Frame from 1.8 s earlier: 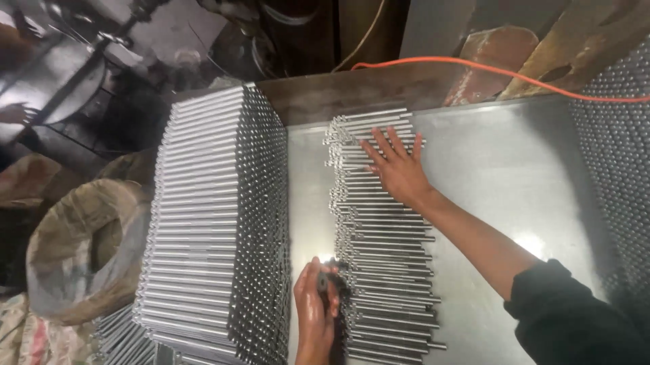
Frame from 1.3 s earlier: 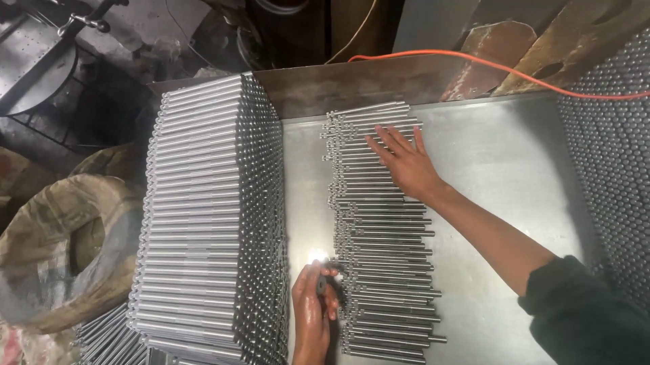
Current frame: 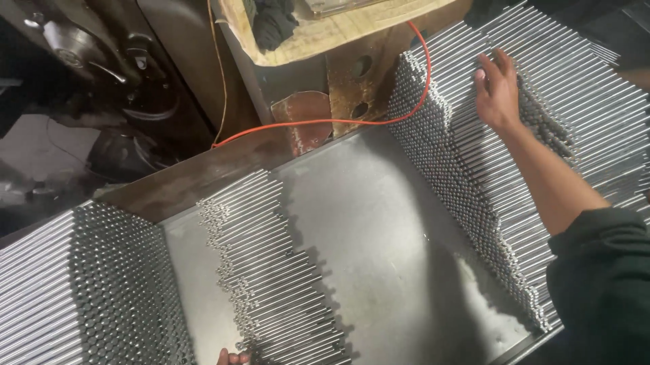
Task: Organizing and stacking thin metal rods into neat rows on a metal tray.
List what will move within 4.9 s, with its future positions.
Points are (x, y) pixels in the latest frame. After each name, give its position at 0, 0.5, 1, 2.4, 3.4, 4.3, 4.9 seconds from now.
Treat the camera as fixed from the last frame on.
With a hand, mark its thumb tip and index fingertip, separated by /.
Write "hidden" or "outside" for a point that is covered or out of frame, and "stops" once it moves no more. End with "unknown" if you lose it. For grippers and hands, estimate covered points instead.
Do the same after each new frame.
cylindrical steel gauge with centre hole: hidden hidden outside (213, 346) (212, 319) (212, 325) (202, 338)
bunch of thin metal rods: (485, 73) (448, 84) (390, 210) (256, 340) (264, 295) (260, 310) (265, 306)
right hand: (478, 69)/(479, 55) (437, 111)/(426, 93) (380, 194)/(383, 192) (250, 361)/(267, 358) (289, 297)/(246, 284) (275, 323)/(259, 308) (288, 305)/(255, 300)

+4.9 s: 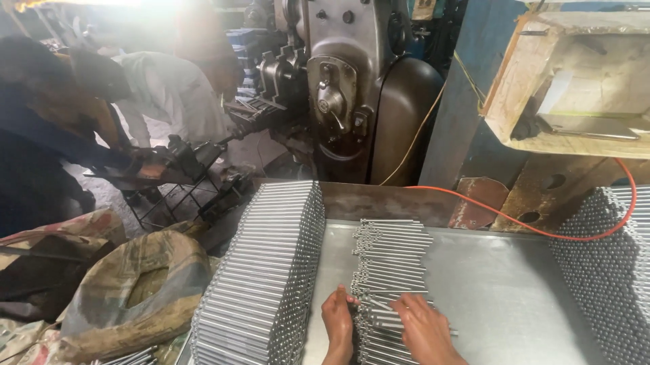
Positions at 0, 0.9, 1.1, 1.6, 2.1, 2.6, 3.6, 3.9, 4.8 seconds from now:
cylindrical steel gauge with centre hole: (350, 305) (359, 316) (366, 323) (353, 317) (364, 328) (355, 326) (358, 330) (360, 329) (389, 312)
bunch of thin metal rods: (398, 317) (387, 333) (394, 339) (397, 324) (388, 346) (395, 326) (384, 343) (385, 346) (408, 299)
left hand: (340, 286)/(355, 302) (356, 287)/(364, 310) (363, 295)/(372, 318) (347, 294)/(360, 309) (355, 305)/(370, 325) (346, 303)/(363, 323) (351, 303)/(366, 323) (352, 310)/(368, 326) (374, 294)/(367, 301)
right hand: (417, 330)/(394, 307) (379, 340)/(387, 357) (405, 352)/(387, 332) (420, 338)/(400, 318) (398, 358)/(370, 334) (387, 320)/(380, 317) (388, 347)/(374, 338) (397, 363)/(374, 336) (405, 308)/(393, 295)

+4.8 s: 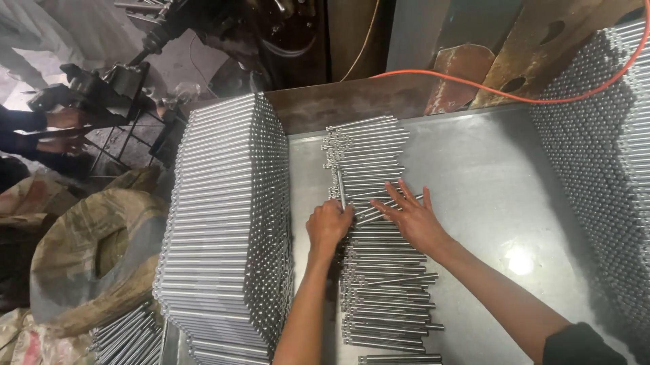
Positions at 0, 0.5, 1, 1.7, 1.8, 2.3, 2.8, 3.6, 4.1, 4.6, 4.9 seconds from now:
cylindrical steel gauge with centre hole: (369, 226) (383, 213) (348, 217) (339, 260) (338, 262) (336, 276) (344, 276) (400, 253) (389, 263) (390, 274) (387, 286)
bunch of thin metal rods: hidden hidden hidden hidden hidden hidden hidden outside outside (644, 217) (578, 205)
left hand: (352, 209)/(345, 217) (384, 202)/(390, 212) (361, 202)/(367, 202) (347, 241)/(353, 243) (345, 244)/(350, 245) (341, 260)/(347, 259) (339, 254)/(354, 262) (395, 235)/(404, 244) (382, 246)/(391, 252) (382, 251)/(399, 266) (370, 257)/(391, 275)
right hand: (386, 216)/(372, 206) (397, 206)/(389, 197) (392, 207)/(372, 191) (384, 145)/(375, 144) (389, 137)/(378, 140) (387, 127)/(379, 120) (429, 155)/(428, 142) outside outside (641, 227)/(637, 199) (541, 207)/(552, 206)

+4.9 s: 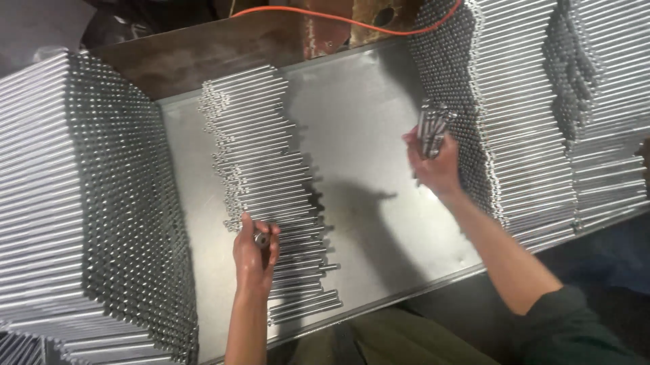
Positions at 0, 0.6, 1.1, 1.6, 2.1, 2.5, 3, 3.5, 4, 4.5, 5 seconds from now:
cylindrical steel gauge with centre hole: (262, 239) (242, 237) (238, 221) (208, 208) (158, 177) (172, 177) (185, 191) (244, 218) (239, 232) (239, 235) (226, 229)
bunch of thin metal rods: (433, 132) (331, 210) (271, 228) (276, 191) (314, 208) (314, 215) (313, 221) (297, 215) (283, 228) (274, 238) (262, 226)
left hand: (242, 215)/(265, 228) (220, 217)/(251, 225) (230, 203)/(257, 207) (200, 202)/(201, 186) (117, 152)/(175, 160) (162, 159)/(177, 176) (186, 163)/(194, 183) (233, 201)/(248, 214) (230, 216)/(245, 237) (241, 217)/(253, 235) (219, 210)/(231, 227)
right hand: (404, 138)/(413, 136) (324, 225)/(324, 213) (267, 248)/(275, 247) (307, 202)/(279, 184) (307, 234)/(303, 231) (305, 238)/(302, 238) (303, 239)/(302, 243) (290, 230)/(295, 224) (293, 243)/(287, 231) (294, 249)/(283, 241) (258, 242)/(258, 230)

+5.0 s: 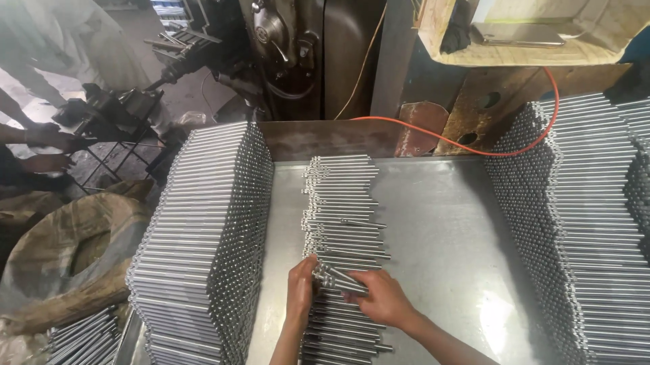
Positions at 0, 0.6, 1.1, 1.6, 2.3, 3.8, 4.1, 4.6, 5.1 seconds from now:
cylindrical steel gauge with centre hole: (314, 274) (298, 275) (318, 278) (318, 284) (311, 279) (310, 283) (318, 285) (291, 280) (307, 272)
bunch of thin metal rods: (343, 281) (347, 285) (347, 289) (343, 297) (339, 292) (339, 294) (350, 284) (359, 272) (362, 273)
left hand: (313, 255)/(318, 273) (297, 257)/(310, 272) (314, 257)/(329, 279) (319, 264)/(329, 287) (302, 259)/(310, 287) (302, 256)/(314, 278) (316, 266)/(328, 282) (300, 271)/(300, 261) (314, 264)/(308, 244)
right hand: (339, 293)/(338, 283) (371, 290)/(347, 260) (361, 303)/(349, 280) (350, 311)/(340, 305) (340, 300)/(337, 293) (337, 304)/(327, 293) (342, 305)/(332, 298) (352, 282)/(349, 271) (402, 275)/(389, 249)

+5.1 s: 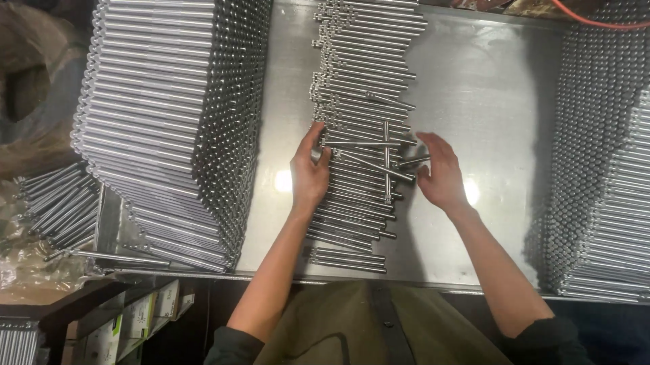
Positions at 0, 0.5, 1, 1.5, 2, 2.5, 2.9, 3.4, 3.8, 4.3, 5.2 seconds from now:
cylindrical steel gauge with centre hole: (317, 155) (335, 167) (343, 157) (321, 149) (311, 139) (311, 102) (325, 90) (312, 124) (334, 157) (335, 160) (319, 198)
bunch of thin metal rods: (378, 159) (389, 161) (404, 139) (372, 116) (368, 104) (366, 110) hidden hidden hidden hidden hidden
bunch of thin metal rods: hidden hidden hidden hidden hidden hidden hidden hidden (637, 272) (601, 247) (461, 189)
left hand: (327, 147)/(322, 121) (338, 163)/(344, 138) (350, 152)/(346, 123) (330, 144)/(323, 116) (324, 135)/(307, 101) (323, 92)/(306, 67) (341, 82)/(324, 58) (321, 111)/(315, 101) (342, 141)/(336, 141) (326, 145)/(340, 151) (316, 171)/(332, 192)
right hand: (425, 167)/(417, 136) (416, 159)/(398, 161) (423, 141)/(431, 139) (378, 126)/(381, 109) (343, 107)/(344, 91) (380, 136)/(367, 111) (384, 111)/(420, 87) (570, 170)/(601, 150) outside (572, 265)/(587, 227) (452, 203)/(456, 192)

